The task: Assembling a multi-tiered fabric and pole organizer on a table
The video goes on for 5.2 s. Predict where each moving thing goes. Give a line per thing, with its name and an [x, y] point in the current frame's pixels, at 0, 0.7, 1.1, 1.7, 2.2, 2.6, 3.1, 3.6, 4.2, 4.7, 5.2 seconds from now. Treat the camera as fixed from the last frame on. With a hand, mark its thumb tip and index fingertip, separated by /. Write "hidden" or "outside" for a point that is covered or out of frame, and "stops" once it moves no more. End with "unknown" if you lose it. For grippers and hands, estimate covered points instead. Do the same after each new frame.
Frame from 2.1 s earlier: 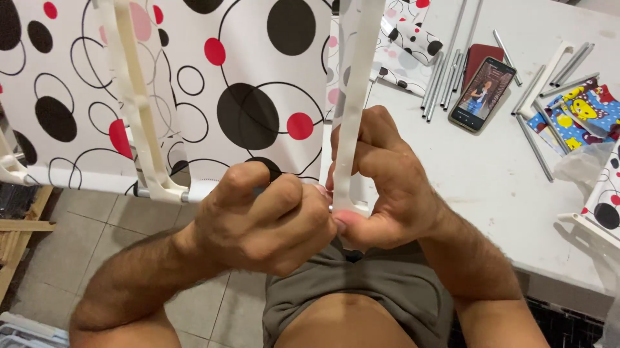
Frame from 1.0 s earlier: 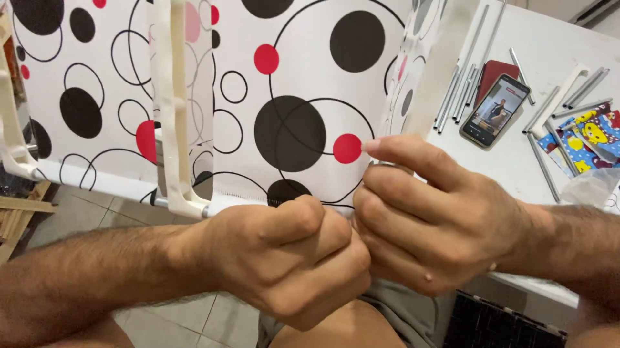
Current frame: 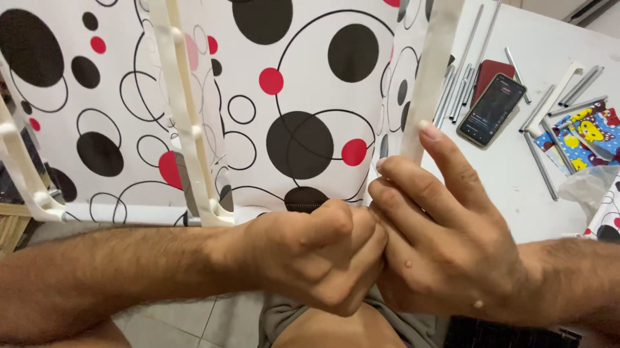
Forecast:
polka-dot fabric organizer rack: [184, 116] [189, 101] [188, 104] [188, 129] [191, 128] [163, 123] [300, 102] [215, 106] [222, 86] [227, 85] [233, 92]
polka-dot shelf tier with plastic ends: [421, 87] [411, 98] [394, 70] [455, 115] [476, 122] [456, 122] [380, 92] [376, 66] [356, 69] [354, 66] [353, 78]
polka-dot fabric side panel: [300, 111] [302, 90] [287, 95] [308, 123] [318, 119] [286, 109] hidden hidden hidden hidden outside
polka-dot fabric side panel: hidden hidden hidden hidden hidden hidden hidden [313, 154] [305, 159] [301, 167] [305, 184]
left hand: [368, 244]/[350, 244] [385, 193]/[385, 176] [359, 205]/[376, 189] [371, 283]/[360, 278] [386, 286]/[392, 280] [372, 278]/[333, 274] outside outside [331, 203]/[333, 190] [328, 197]/[326, 189] [328, 204]/[323, 194]
right hand: [385, 238]/[371, 214] [397, 212]/[421, 155] [368, 195]/[342, 177] [390, 306]/[374, 290] [416, 296]/[412, 294] [440, 302]/[443, 302] [372, 169]/[417, 85] [344, 184]/[367, 150] [345, 174]/[356, 144] [340, 187]/[340, 162] [327, 216]/[339, 197]

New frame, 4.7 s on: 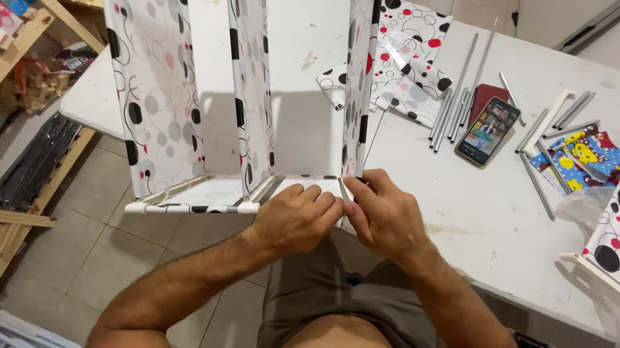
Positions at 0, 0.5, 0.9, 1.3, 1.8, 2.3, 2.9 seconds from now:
polka-dot fabric organizer rack: [242, 106] [248, 112] [257, 117] [253, 116] [231, 95] [126, 109] [180, 132]
polka-dot shelf tier with plastic ends: [360, 92] [360, 103] [358, 111] [367, 130] [370, 130] [379, 102] [437, 120]
polka-dot fabric side panel: hidden [312, 30] [312, 47] [319, 48] [322, 55] hidden hidden
polka-dot fabric side panel: [308, 184] [312, 199] [315, 213] [320, 233] [293, 206] [290, 187] [309, 140]
left hand: [334, 213]/[331, 205] [333, 220]/[329, 210] [332, 229]/[327, 218] [329, 232]/[308, 228] [336, 132]/[314, 135] unknown
right hand: [345, 203]/[345, 180] [333, 231]/[345, 213] [337, 237]/[345, 226] [364, 249]/[365, 235] [347, 267]/[335, 249] [327, 242]/[344, 243] [348, 304]/[365, 301]

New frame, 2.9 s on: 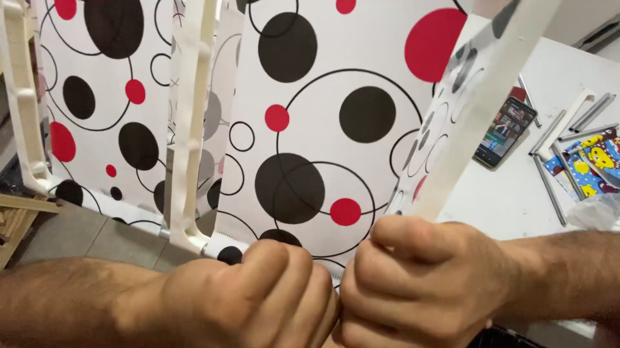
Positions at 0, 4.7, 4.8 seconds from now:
polka-dot fabric organizer rack: [189, 126] [291, 38] [291, 38]
polka-dot shelf tier with plastic ends: [465, 116] outside outside
polka-dot fabric side panel: [325, 135] outside outside
left hand: [310, 292]/[286, 307] [262, 175]/[251, 148] [253, 160]/[240, 131]
right hand: [365, 310]/[381, 305] [487, 127]/[510, 119] [489, 117]/[519, 109]

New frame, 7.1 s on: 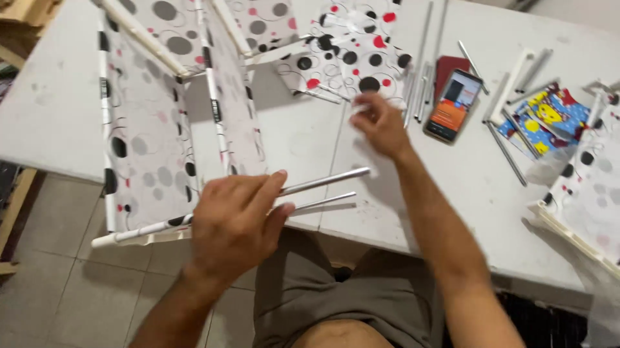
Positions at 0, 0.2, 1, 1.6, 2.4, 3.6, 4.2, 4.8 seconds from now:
polka-dot fabric organizer rack: [184, 121] [196, 116] [181, 125] [76, 70] [171, 183] [129, 143] [213, 144] [208, 152]
polka-dot fabric side panel: [368, 68] [385, 83] [385, 83] [385, 83] [385, 83] hidden hidden hidden
polka-dot fabric side panel: [266, 24] [275, 21] [226, 37] [205, 43] [320, 215] [366, 86] [370, 94] [370, 94]
short metal rod: hidden hidden hidden hidden [318, 220] [227, 159] [330, 189] [341, 191]
short metal rod: hidden hidden hidden hidden hidden [295, 199] [317, 219] [327, 220]
short metal rod: [325, 181] [313, 184] hidden hidden [250, 98] [238, 60] [294, 69] [284, 73]
short metal rod: [325, 202] [329, 204] [342, 188] hidden hidden hidden hidden hidden
left hand: [291, 206]/[282, 176] [248, 195]/[244, 144] [155, 82]/[150, 43] [221, 115]/[199, 118] [234, 272]/[209, 248] [127, 227]/[114, 213] [272, 212]/[240, 216] [291, 218]/[251, 220]
right hand: [355, 119]/[356, 106] [411, 134]/[420, 124] [537, 84]/[544, 72] [394, 106]/[329, 72] [348, 227]/[336, 225] [372, 78]/[393, 54] [333, 202]/[358, 194] [332, 202]/[362, 184]

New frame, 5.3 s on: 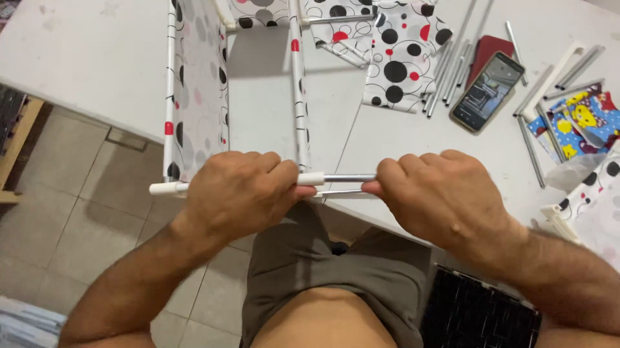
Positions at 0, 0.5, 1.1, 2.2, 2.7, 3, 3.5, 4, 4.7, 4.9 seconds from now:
polka-dot fabric organizer rack: [242, 97] [237, 96] [242, 91] [247, 76] [247, 76] [249, 77] [252, 77] [248, 76] [210, 93] [183, 86]
short metal rod: [373, 178] [453, 116] hidden hidden hidden hidden hidden hidden hidden hidden
short metal rod: [349, 192] [365, 181] [374, 179] [383, 171] [386, 173] [385, 172] [389, 175] [384, 173] [388, 189] [449, 171]
short metal rod: [341, 19] [332, 7] [349, 7] outside outside outside outside outside [379, 52] [357, 49]
left hand: [315, 191]/[273, 187] [299, 184]/[254, 188] [296, 182]/[247, 189] [283, 184]/[239, 190] [285, 188]/[240, 194] [281, 187]/[236, 195] [282, 188]/[237, 196] [284, 191]/[240, 194] [327, 181]/[316, 176] [290, 166]/[287, 170]
right hand: [365, 185]/[402, 184] [449, 100]/[459, 109] [504, 109]/[492, 96] unknown

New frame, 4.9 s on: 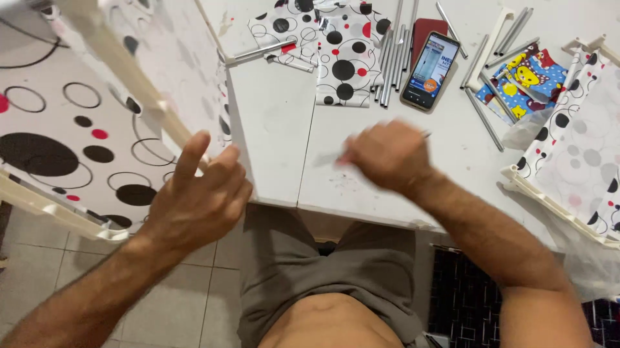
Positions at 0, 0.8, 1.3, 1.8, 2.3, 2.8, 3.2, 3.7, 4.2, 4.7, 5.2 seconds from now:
polka-dot fabric organizer rack: [111, 116] [117, 99] [120, 89] [139, 100] [144, 92] [151, 90] [172, 94] [177, 86] [168, 86] [157, 83] [157, 78]
short metal rod: [383, 148] [381, 42] stops
short metal rod: [263, 50] [305, 131] [323, 166] [392, 116] [392, 43] stops
short metal rod: hidden hidden [293, 71] [286, 124] [289, 137] [293, 151] [315, 182] [335, 162] [361, 149] hidden hidden
right hand: [341, 154]/[356, 148] [313, 107]/[301, 81] [291, 177]/[300, 173] [358, 108]/[361, 114] [447, 65]/[434, 43] [390, 101]/[380, 80] [280, 193]/[305, 195] [299, 177]/[318, 168] [334, 138]/[340, 145] [442, 85]/[432, 60] [427, 94]/[426, 69]

